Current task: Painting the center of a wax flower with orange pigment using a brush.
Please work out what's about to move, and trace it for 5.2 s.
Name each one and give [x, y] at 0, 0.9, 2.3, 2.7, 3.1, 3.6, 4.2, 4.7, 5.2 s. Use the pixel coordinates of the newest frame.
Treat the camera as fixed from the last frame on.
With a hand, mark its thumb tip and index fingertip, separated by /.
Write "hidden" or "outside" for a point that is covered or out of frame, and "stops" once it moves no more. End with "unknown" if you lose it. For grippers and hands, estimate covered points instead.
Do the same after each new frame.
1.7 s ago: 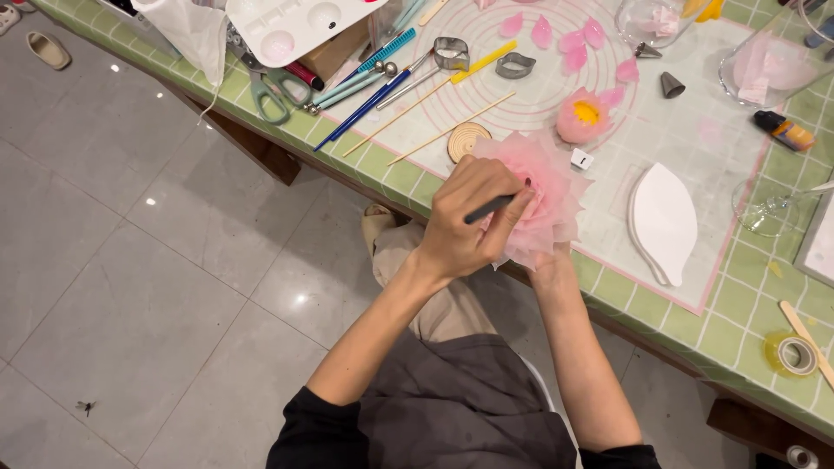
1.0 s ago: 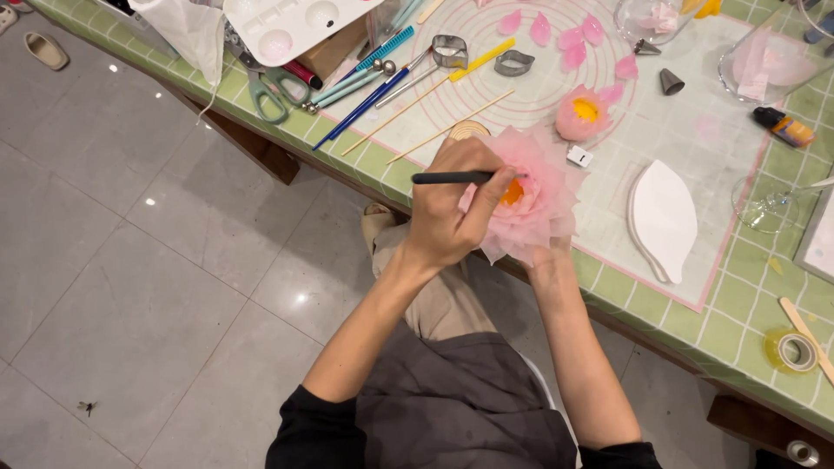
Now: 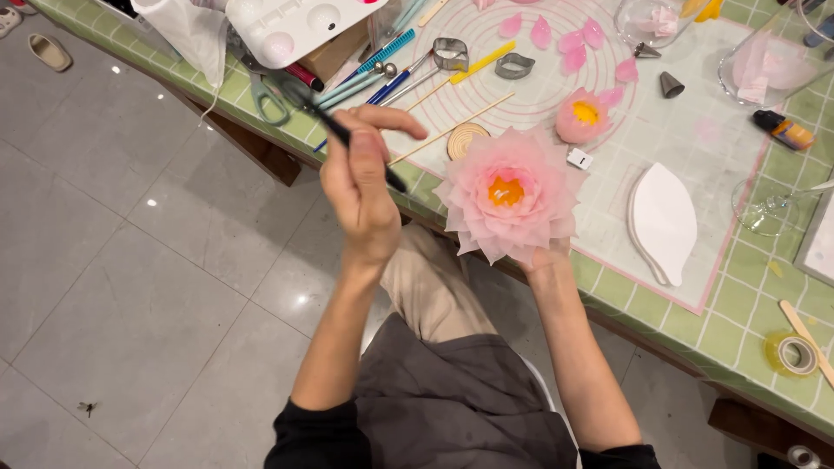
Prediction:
black-handled paintbrush: [349, 138] [502, 166] [425, 170] [472, 181] [475, 169] [454, 169] [445, 197] [436, 228] [434, 222]
left hand: [375, 134]/[400, 144] [496, 198]/[490, 185] [466, 170]/[465, 172] [503, 181]/[494, 181] [503, 174]/[493, 176] [491, 169]/[485, 173] [478, 185]/[475, 185] [450, 215]/[463, 211] [439, 211]/[453, 209]

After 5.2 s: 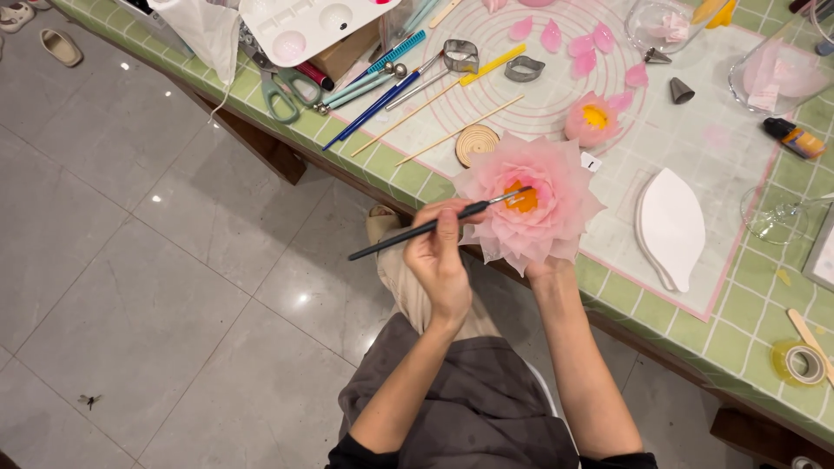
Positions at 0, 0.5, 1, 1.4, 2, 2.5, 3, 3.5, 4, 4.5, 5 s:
large pink wax flower: [526, 201] [524, 202] [526, 202] [528, 203] [528, 201] [527, 202] [526, 200] [533, 198] [547, 181] [539, 187] [536, 187]
black-handled paintbrush: [440, 223] [461, 193] [482, 189] [488, 191] [493, 188] [497, 179] [486, 188] [495, 198] [427, 147] [457, 180] [476, 197]
left hand: [446, 212]/[460, 210] [475, 209]/[496, 188] [480, 216]/[507, 193] [487, 216]/[517, 197] [488, 211]/[511, 202] [497, 201]/[508, 191] [522, 217]/[502, 197] [518, 217]/[517, 198] [445, 149]/[498, 121] [494, 176]/[488, 177] [515, 192]/[506, 187]
right hand: [561, 179]/[524, 165] [559, 181]/[534, 163] [559, 181]/[533, 166] [557, 183]/[534, 163] [559, 180]/[536, 162] [560, 181]/[534, 164] [558, 180]/[533, 163] [542, 207]/[539, 170] [561, 179]/[547, 139] [574, 174]/[542, 157] [569, 178]/[541, 163]

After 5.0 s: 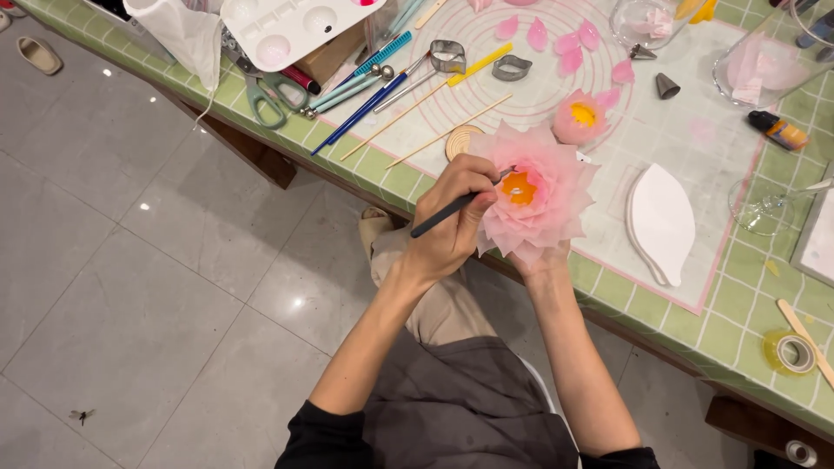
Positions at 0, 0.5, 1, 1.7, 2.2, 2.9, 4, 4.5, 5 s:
large pink wax flower: [524, 189] [523, 190] [520, 192] [519, 194] [520, 192] [519, 199] [517, 198] [511, 197] [506, 196]
black-handled paintbrush: [463, 202] [457, 203] [439, 192] [430, 186] [444, 182] [491, 189] [477, 186] [524, 187] [538, 195]
left hand: [501, 196]/[492, 192] [491, 192]/[485, 194] [471, 182]/[470, 187] [460, 178]/[459, 187] [470, 173]/[468, 181] [526, 185]/[517, 186] [509, 172]/[508, 180] [549, 176]/[532, 180] [554, 202]/[543, 189]

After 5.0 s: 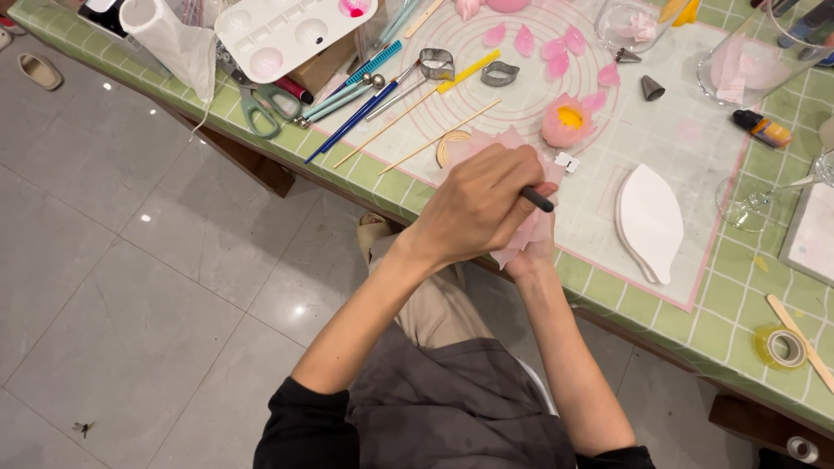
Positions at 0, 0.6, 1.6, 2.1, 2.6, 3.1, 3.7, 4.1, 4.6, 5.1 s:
black-handled paintbrush: [529, 193] [528, 195] [481, 233] [493, 250] [488, 250] [481, 239] [490, 218] [486, 216] [496, 198] [507, 209]
left hand: [546, 199]/[533, 186] [541, 195]/[530, 186] [500, 237]/[499, 220] [484, 247]/[501, 236] [490, 246]/[497, 234] [495, 238]/[496, 224] [509, 222]/[502, 207] [503, 223]/[503, 207] [516, 203]/[504, 197] [509, 216]/[515, 202]

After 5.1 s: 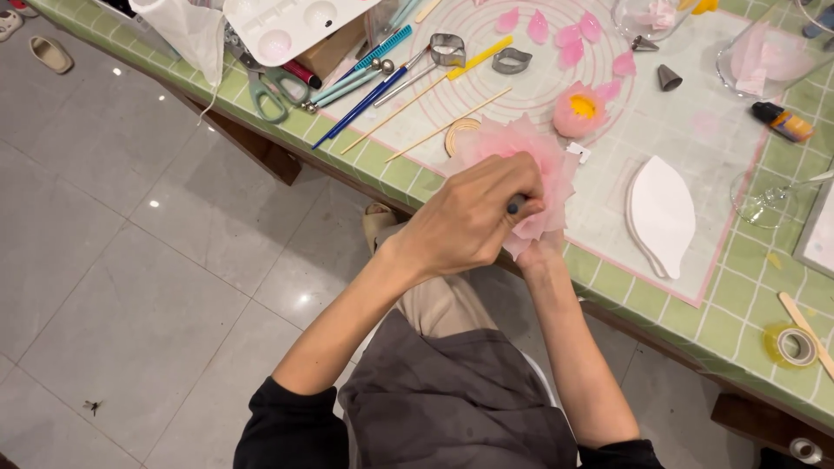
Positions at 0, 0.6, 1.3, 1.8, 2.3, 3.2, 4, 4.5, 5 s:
large pink wax flower: [509, 185] [509, 183] [507, 187] [509, 187] [521, 188] stops
black-handled paintbrush: [517, 202] [520, 205] [531, 174] [539, 168] [491, 155] [519, 202] [506, 193] [508, 206] [522, 224]
left hand: [519, 209]/[526, 194] [515, 211]/[526, 198] [548, 184]/[534, 174] [554, 178]/[543, 159] [521, 161]/[513, 163] [540, 195]/[529, 186] [538, 194]/[527, 188] [541, 198]/[530, 192] [550, 214]/[539, 205]
right hand: [548, 174]/[520, 160] [545, 177]/[524, 168] [547, 171]/[522, 159] [552, 172]/[527, 156] [554, 171]/[520, 154] [548, 183]/[531, 169] stops

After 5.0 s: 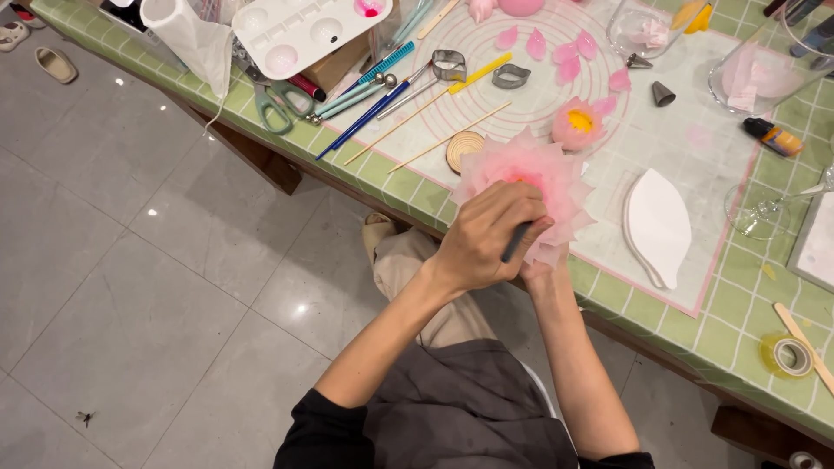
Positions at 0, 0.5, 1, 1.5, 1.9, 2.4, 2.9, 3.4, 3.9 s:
large pink wax flower: [524, 198] [523, 197] [524, 197] [524, 196] [526, 199] [557, 214] [551, 220] [544, 222] [539, 222]
black-handled paintbrush: [520, 232] [499, 223] [497, 230] [503, 228] [500, 225] [480, 220] [504, 242] [478, 258] [483, 258]
left hand: [548, 222]/[537, 213] [529, 208]/[519, 207] [526, 212]/[518, 214] [528, 212]/[520, 211] [522, 208]/[516, 208] [513, 209]/[507, 210] [535, 229]/[524, 224] [513, 238]/[501, 234] [520, 246]/[504, 239]
right hand: [555, 192]/[530, 179] [547, 193]/[529, 180] [553, 191]/[531, 176] [554, 193]/[534, 186] [556, 195]/[536, 177] [554, 215]/[552, 189] [561, 227]/[552, 194] [583, 211]/[548, 191] [575, 205]/[542, 188]

